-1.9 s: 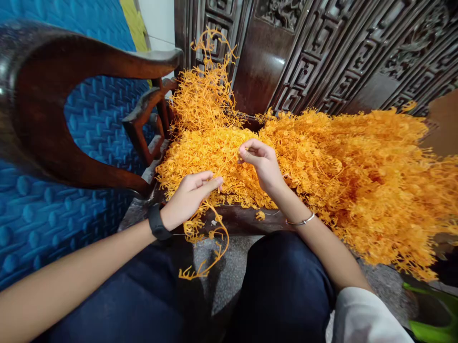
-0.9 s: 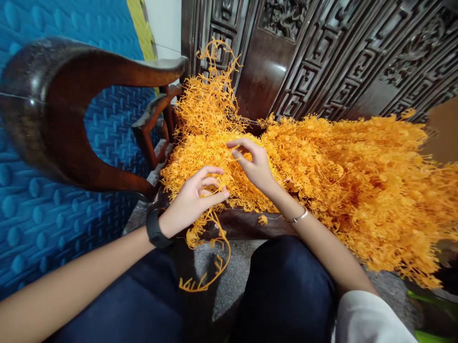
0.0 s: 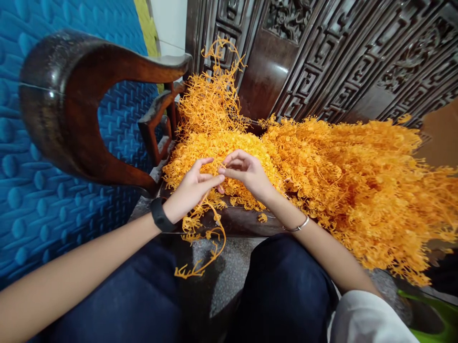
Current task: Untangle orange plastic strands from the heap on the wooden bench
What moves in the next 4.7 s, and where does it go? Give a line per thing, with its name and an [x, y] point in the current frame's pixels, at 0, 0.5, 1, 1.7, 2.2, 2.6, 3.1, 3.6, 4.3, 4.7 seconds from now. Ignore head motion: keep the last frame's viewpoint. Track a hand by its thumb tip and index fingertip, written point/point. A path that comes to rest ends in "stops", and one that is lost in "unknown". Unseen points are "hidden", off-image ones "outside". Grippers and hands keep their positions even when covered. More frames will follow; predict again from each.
branched orange plastic strand: [210, 214] [211, 221] [219, 212] [219, 209] [213, 209] [212, 217] [221, 221] [215, 216] [231, 208] [215, 190]
left hand: [225, 176]/[217, 161] [228, 181]/[226, 194] [230, 186]/[231, 170] [233, 190]/[228, 158] [229, 183]/[226, 169] [233, 185]/[232, 195] [234, 181]/[234, 196] [230, 178]/[226, 195] [231, 183]/[238, 189] [224, 181]/[225, 154]
right hand: [220, 171]/[228, 164] [274, 134]/[284, 131] [233, 148]/[223, 148] [234, 167]/[225, 167] [224, 171]/[229, 171] [229, 168]/[231, 153] [247, 147]/[269, 150] [246, 129]/[270, 132] [219, 152]/[222, 144] [244, 148]/[248, 159]

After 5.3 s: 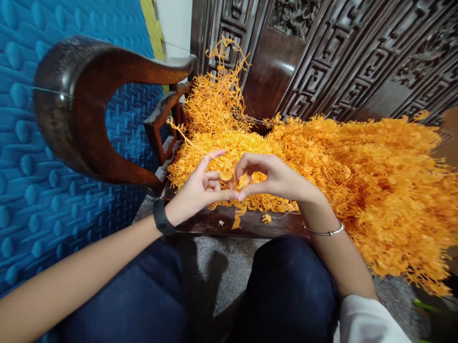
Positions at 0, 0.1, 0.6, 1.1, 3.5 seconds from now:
branched orange plastic strand: [225, 183] [225, 185] [219, 181] [216, 202] [229, 215]
left hand: [240, 196]/[226, 153] [240, 195]/[230, 165] [232, 175]/[220, 187] [236, 201]/[218, 215] [238, 218]/[229, 224]
right hand: [239, 201]/[239, 182] [238, 200]/[239, 182] [237, 159]/[240, 157] [297, 113]/[298, 117] unknown

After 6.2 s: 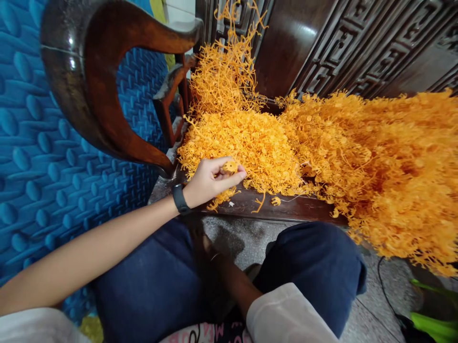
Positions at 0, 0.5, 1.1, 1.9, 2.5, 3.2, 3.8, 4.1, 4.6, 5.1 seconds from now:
branched orange plastic strand: [229, 173] [220, 172] [206, 117] [209, 156] [206, 153] [212, 157] [244, 169] [252, 179] [252, 176] [254, 172]
left hand: [245, 176]/[242, 177] [238, 177]/[235, 177] [247, 129]/[242, 135] [234, 169]/[231, 171] [227, 160]/[228, 162] [234, 162]/[231, 172] [260, 176]/[264, 173] [267, 190]/[263, 187] [264, 185]/[252, 186] [268, 177]/[244, 182]

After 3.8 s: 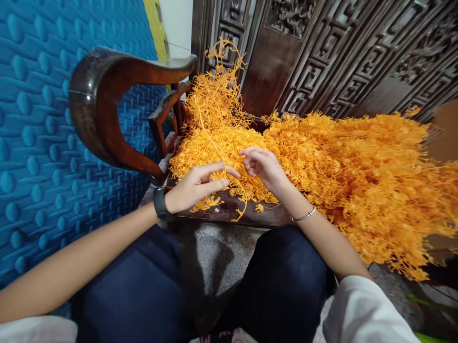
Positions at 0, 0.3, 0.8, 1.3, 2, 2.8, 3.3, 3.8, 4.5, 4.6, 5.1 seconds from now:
branched orange plastic strand: [220, 176] [226, 185] [228, 183] [229, 179] [229, 185] [209, 167] [200, 178] [204, 178] [219, 167] [213, 173] [213, 164]
left hand: [232, 182]/[239, 179] [240, 194]/[239, 192] [239, 191]/[230, 192] [242, 184]/[222, 187] [245, 173]/[236, 186] [221, 166]/[226, 168] [227, 180]/[226, 160] [226, 177]/[222, 160] [220, 174]/[219, 171] [217, 179]/[215, 176] [219, 173]/[217, 168]
right hand: [244, 154]/[240, 156] [243, 175]/[240, 174] [231, 184]/[231, 179] [238, 171]/[228, 169] [248, 158]/[249, 159] [271, 132]/[272, 133] [256, 141]/[252, 136] [223, 181]/[224, 177] [256, 135]/[253, 143] [295, 116]/[288, 121] [269, 140]/[272, 138]

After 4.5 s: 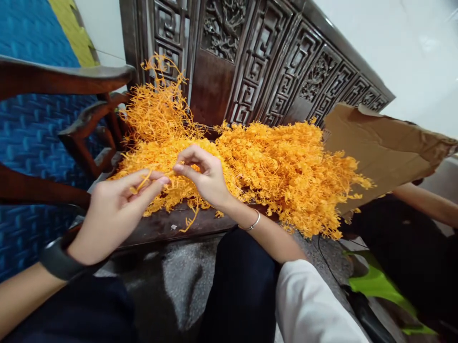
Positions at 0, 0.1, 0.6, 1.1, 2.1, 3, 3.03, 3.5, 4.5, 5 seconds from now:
branched orange plastic strand: [159, 183] [154, 190] [154, 181] [149, 186] [154, 180] [90, 162] [92, 161] [102, 158] [123, 173] [154, 176]
left hand: [162, 191]/[162, 188] [159, 196]/[159, 193] [162, 189]/[160, 184] [169, 190]/[167, 179] [172, 195]/[171, 174] [129, 179]/[131, 178] [131, 178]/[134, 176] [148, 180]/[143, 162] [159, 204]/[159, 196] [170, 210]/[175, 205]
right hand: [194, 147]/[194, 155] [227, 128]/[223, 133] [218, 149]/[221, 147] [213, 149]/[212, 146] [174, 182]/[167, 182] [228, 140]/[229, 138] [225, 143]/[225, 141] [224, 154]/[224, 149] [190, 160]/[184, 154] [179, 176]/[177, 160]

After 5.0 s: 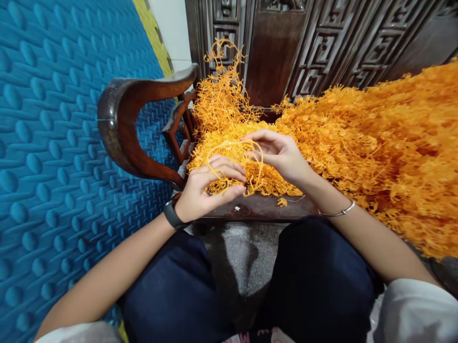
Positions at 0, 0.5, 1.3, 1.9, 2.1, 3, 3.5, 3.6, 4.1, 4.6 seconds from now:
branched orange plastic strand: [228, 157] [228, 147] [299, 138] [238, 200] [236, 189] [233, 187] [235, 186] [234, 185] [237, 176] [232, 170]
left hand: [245, 189]/[248, 185] [231, 170]/[230, 165] [177, 151]/[204, 156] [243, 175]/[238, 189] [247, 168]/[239, 182] [238, 166]/[239, 170] [239, 170]/[241, 164] [239, 171]/[241, 167] [245, 163]/[241, 174] [235, 155]/[233, 168]
right hand: [249, 157]/[245, 141] [257, 149]/[260, 141] [320, 110]/[324, 107] [243, 163]/[250, 161] [249, 151]/[257, 149] [284, 131]/[288, 123] [252, 165]/[248, 158] [244, 176]/[242, 166] [241, 152]/[253, 155] [230, 149]/[238, 148]

